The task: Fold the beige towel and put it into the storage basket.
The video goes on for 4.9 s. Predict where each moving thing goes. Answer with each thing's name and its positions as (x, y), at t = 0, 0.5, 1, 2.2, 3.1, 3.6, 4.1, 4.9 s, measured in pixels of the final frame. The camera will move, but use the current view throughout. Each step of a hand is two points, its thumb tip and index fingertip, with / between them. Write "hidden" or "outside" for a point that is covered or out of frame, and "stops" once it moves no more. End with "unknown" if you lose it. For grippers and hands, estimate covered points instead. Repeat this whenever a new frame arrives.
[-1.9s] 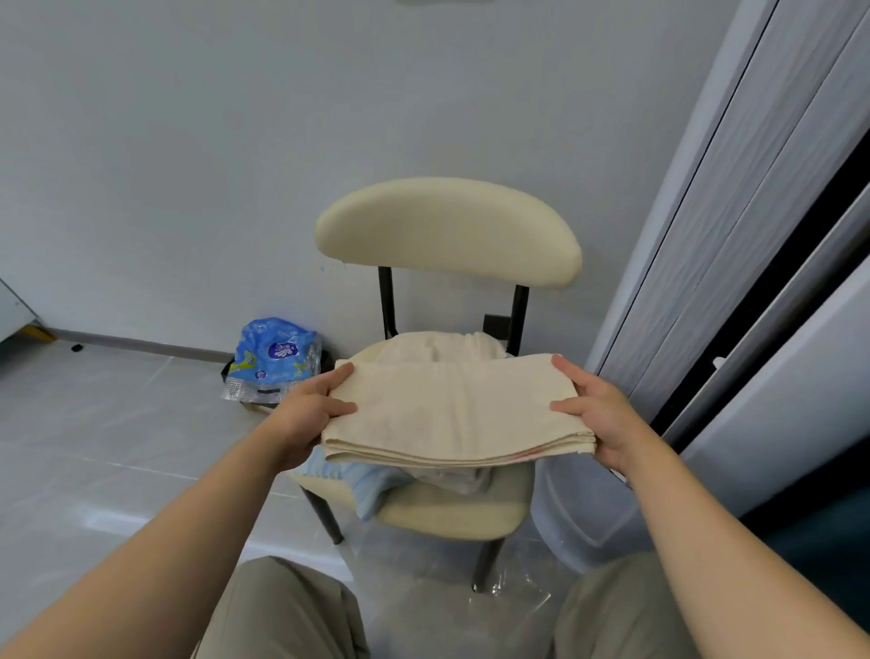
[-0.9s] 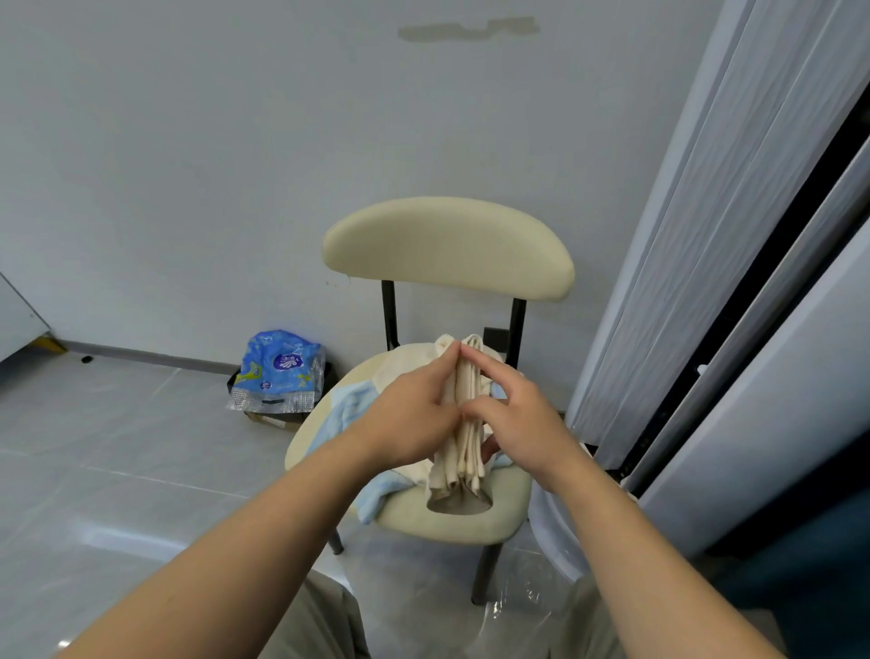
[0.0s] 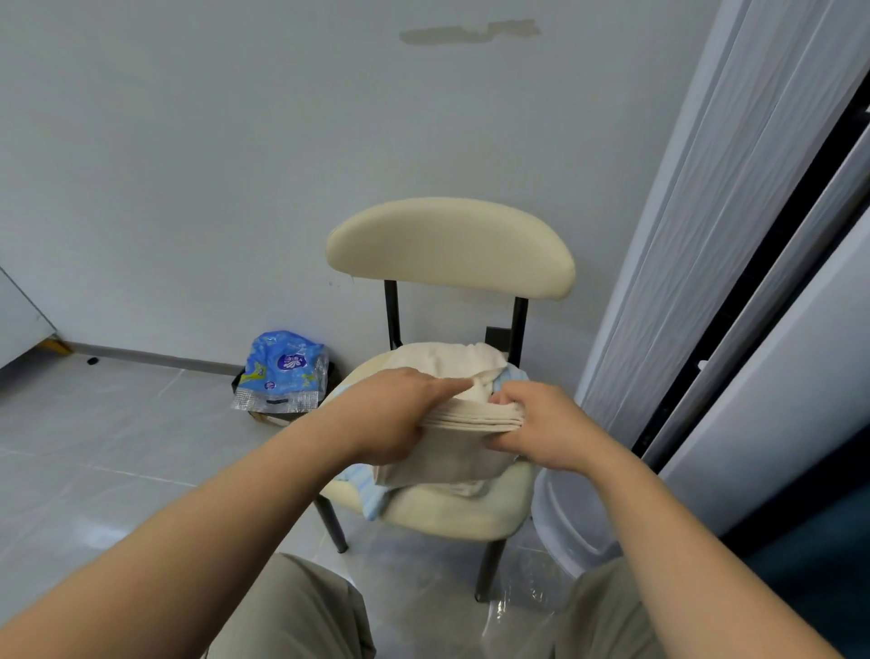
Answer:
beige towel: (453, 442) (457, 456) (434, 431) (432, 383) (425, 387) (456, 408) (470, 405) (359, 84)
left hand: (416, 417)/(472, 384) (473, 415)/(448, 414) (443, 343)/(421, 365) (409, 309)/(393, 332) (407, 306)/(395, 324) (418, 342)/(416, 365) (419, 353)/(420, 380) (263, 16)/(275, 61)
right hand: (482, 445)/(497, 425) (468, 413)/(487, 388) (499, 441)/(496, 450) (464, 454)/(487, 406) (451, 454)/(456, 420) (521, 352)/(504, 380) (531, 349)/(519, 376) (445, 28)/(442, 88)

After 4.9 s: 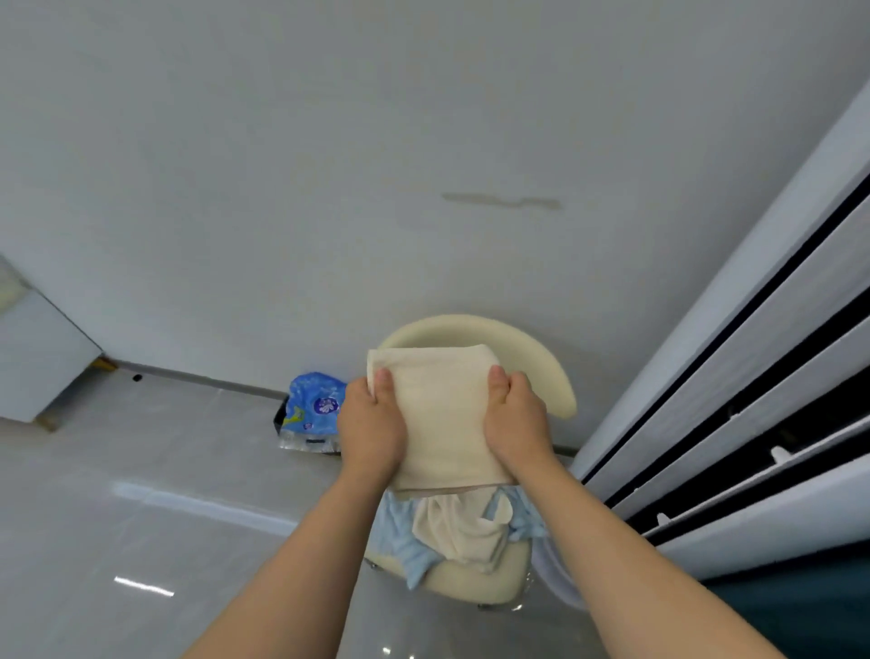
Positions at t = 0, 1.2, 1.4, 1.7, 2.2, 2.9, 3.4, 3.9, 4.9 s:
beige towel: (442, 416) (1, 374) outside outside outside outside outside outside outside
left hand: (377, 367)/(385, 399) outside outside outside outside outside outside outside outside
right hand: (500, 365)/(494, 392) (45, 354)/(68, 358) outside outside outside outside outside outside outside

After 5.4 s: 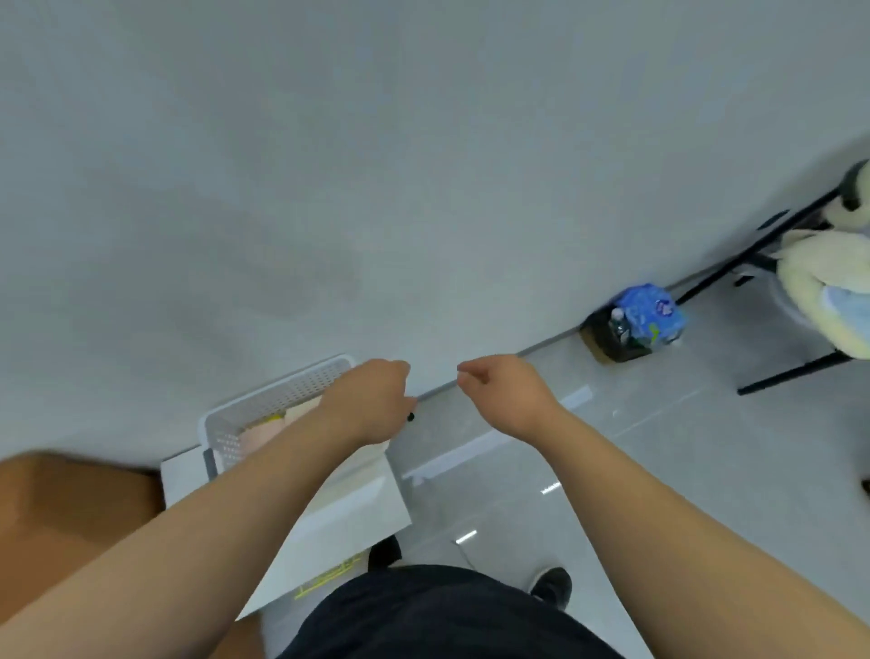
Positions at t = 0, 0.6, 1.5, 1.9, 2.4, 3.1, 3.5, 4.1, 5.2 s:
beige towel with red lettering: (832, 258) (832, 258) (832, 258) (832, 258) (832, 258) (832, 258) (832, 258) (863, 292) outside
left hand: (413, 394)/(402, 374) outside outside outside outside outside outside outside outside
right hand: (464, 371)/(459, 370) outside outside outside outside outside outside outside outside

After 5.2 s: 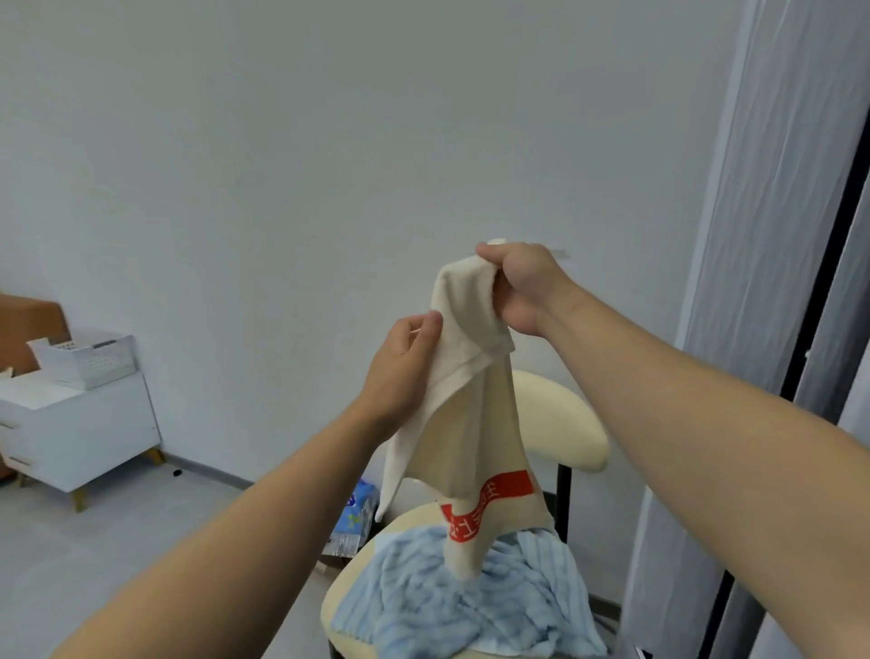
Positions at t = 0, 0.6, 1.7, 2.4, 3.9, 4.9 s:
beige towel with red lettering: (465, 408) (462, 378) (511, 446) (466, 413) (419, 480) (436, 483)
left hand: (438, 311)/(438, 328) (419, 281)/(419, 278) (487, 407)/(475, 402) (377, 402)/(387, 415) (407, 379)/(401, 366) (426, 323)/(433, 331)
right hand: (474, 252)/(476, 258) (492, 249)/(470, 227) (551, 238)/(526, 239) (560, 207)/(546, 264) (458, 381)/(450, 368) (452, 341)/(453, 347)

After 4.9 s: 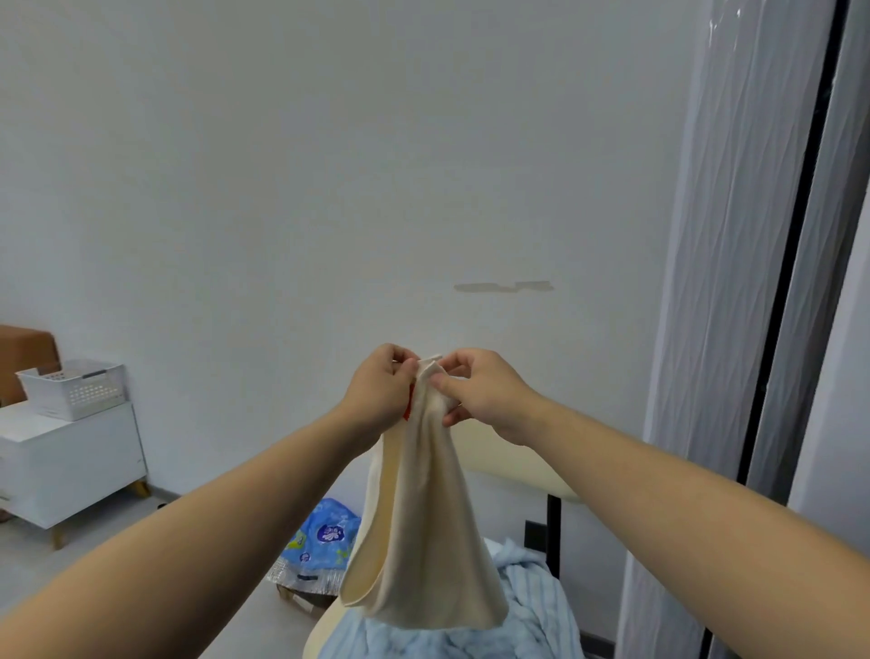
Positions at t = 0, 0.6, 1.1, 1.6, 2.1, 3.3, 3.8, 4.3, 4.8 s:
beige towel with red lettering: (421, 516) (431, 533) (414, 508) (406, 520) (434, 514) (428, 500) (450, 508) (452, 528) (459, 478)
left hand: (408, 357)/(415, 364) (443, 362)/(435, 366) (421, 331)/(430, 325) (386, 340)/(402, 340) (359, 344)/(378, 343) (295, 400)/(308, 403) (404, 391)/(411, 392) (447, 467)/(436, 432) (373, 539)/(379, 533)
right hand: (432, 374)/(434, 379) (436, 369)/(445, 375) (418, 419)/(424, 429) (431, 435)/(430, 450) (485, 487)/(486, 493) (532, 418)/(530, 434) (509, 404)/(477, 389) (451, 387)/(454, 394) (502, 359)/(504, 368)

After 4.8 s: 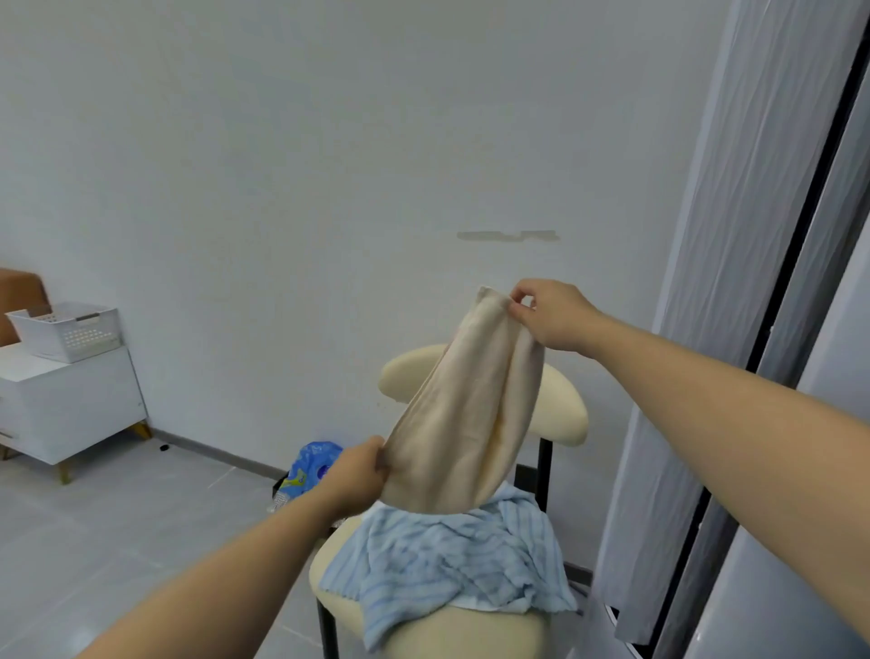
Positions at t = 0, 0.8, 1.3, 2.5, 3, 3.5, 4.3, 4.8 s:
beige towel with red lettering: (462, 414) (489, 429) (466, 464) (455, 435) (456, 525) (463, 583) (436, 566) (422, 563)
left hand: (378, 470)/(383, 465) (456, 351)/(439, 327) (433, 359)/(435, 364) (372, 368)/(373, 360) (355, 543)/(367, 529) (363, 634)/(359, 631) (378, 621)/(383, 607) (365, 619)/(365, 617)
right hand: (510, 300)/(511, 309) (487, 321)/(490, 328) (505, 375)/(504, 351) (557, 371)/(556, 380) (554, 524)/(554, 544) (561, 650)/(571, 639) (440, 600)/(443, 570) (386, 626)/(389, 618)

